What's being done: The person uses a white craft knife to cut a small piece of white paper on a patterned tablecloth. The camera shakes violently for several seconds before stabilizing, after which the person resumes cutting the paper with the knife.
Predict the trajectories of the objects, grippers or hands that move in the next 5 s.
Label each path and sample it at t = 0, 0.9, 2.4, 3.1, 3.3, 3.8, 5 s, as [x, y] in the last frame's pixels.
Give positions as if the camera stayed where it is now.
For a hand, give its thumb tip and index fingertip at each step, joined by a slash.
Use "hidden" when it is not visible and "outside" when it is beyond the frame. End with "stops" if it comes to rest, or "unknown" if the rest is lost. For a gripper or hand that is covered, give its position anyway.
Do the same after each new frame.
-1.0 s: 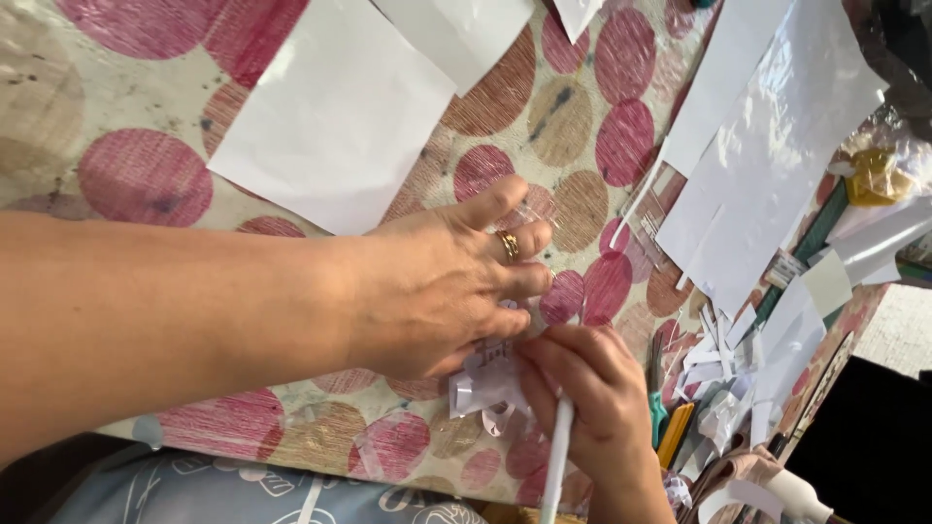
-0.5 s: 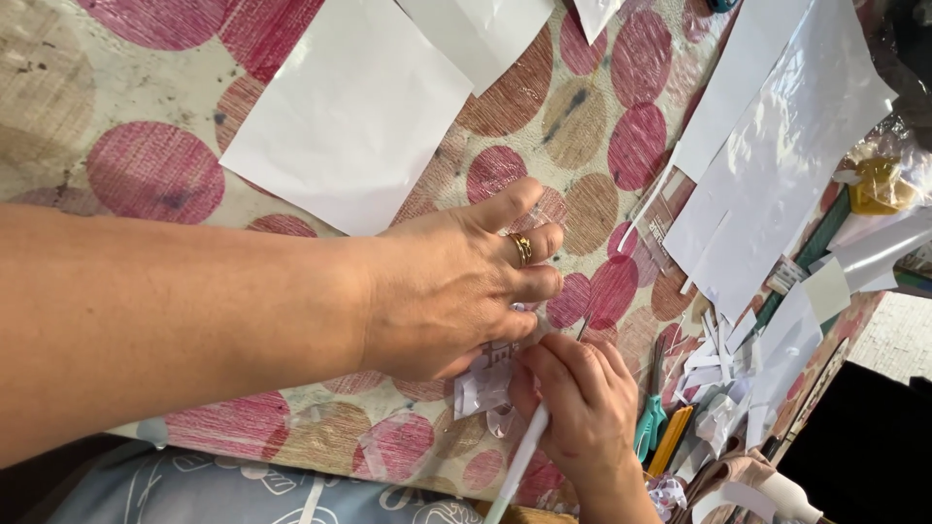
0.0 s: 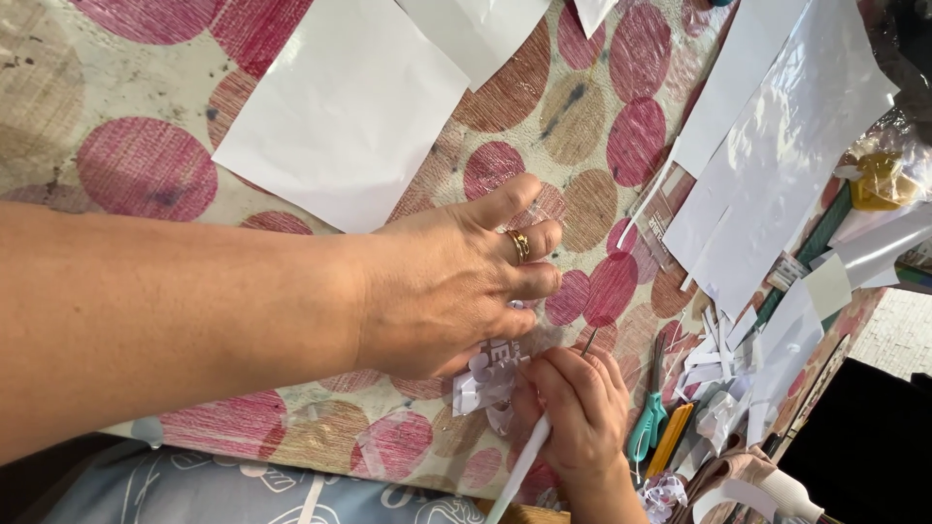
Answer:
white craft knife: [527, 454] [546, 447] [668, 399] [671, 396] [670, 397] [672, 397] [687, 406]
right hand: [523, 374]/[529, 362] [529, 379]/[533, 369] [560, 361]/[578, 369] [561, 358]/[578, 367] [562, 358]/[578, 369] [565, 361]/[581, 370] [601, 371]/[606, 375]

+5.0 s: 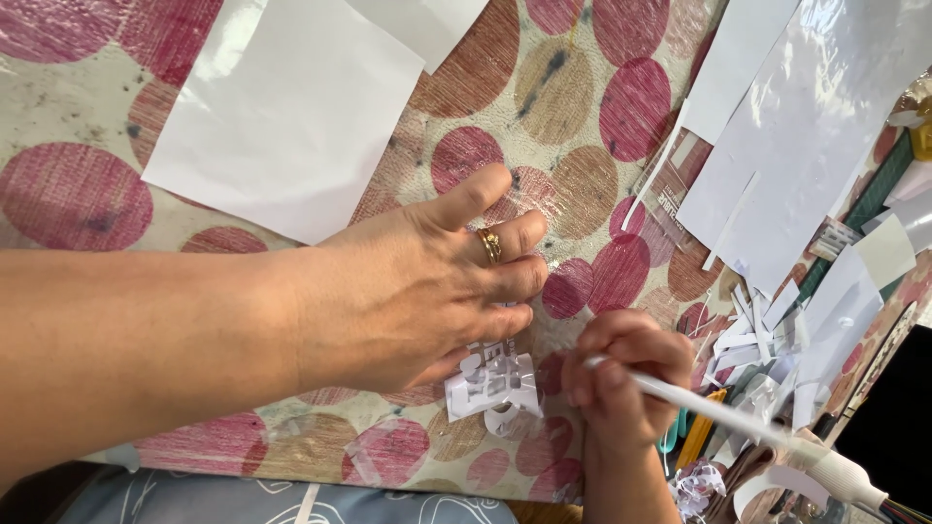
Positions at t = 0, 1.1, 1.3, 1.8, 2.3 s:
white craft knife: [696, 405] [487, 474] [505, 473] [512, 486] [519, 492]
small white paper with cut-out letters: [492, 384] [474, 378] [477, 383] stops
left hand: [444, 385]/[527, 319] [458, 387]/[522, 314] [458, 383]/[527, 317] [459, 387]/[521, 312] [463, 371]/[517, 312]
right hand: [598, 368]/[605, 371] [473, 414]/[464, 382] [475, 421]/[480, 387] [480, 414]/[475, 396] [492, 434]/[487, 424]

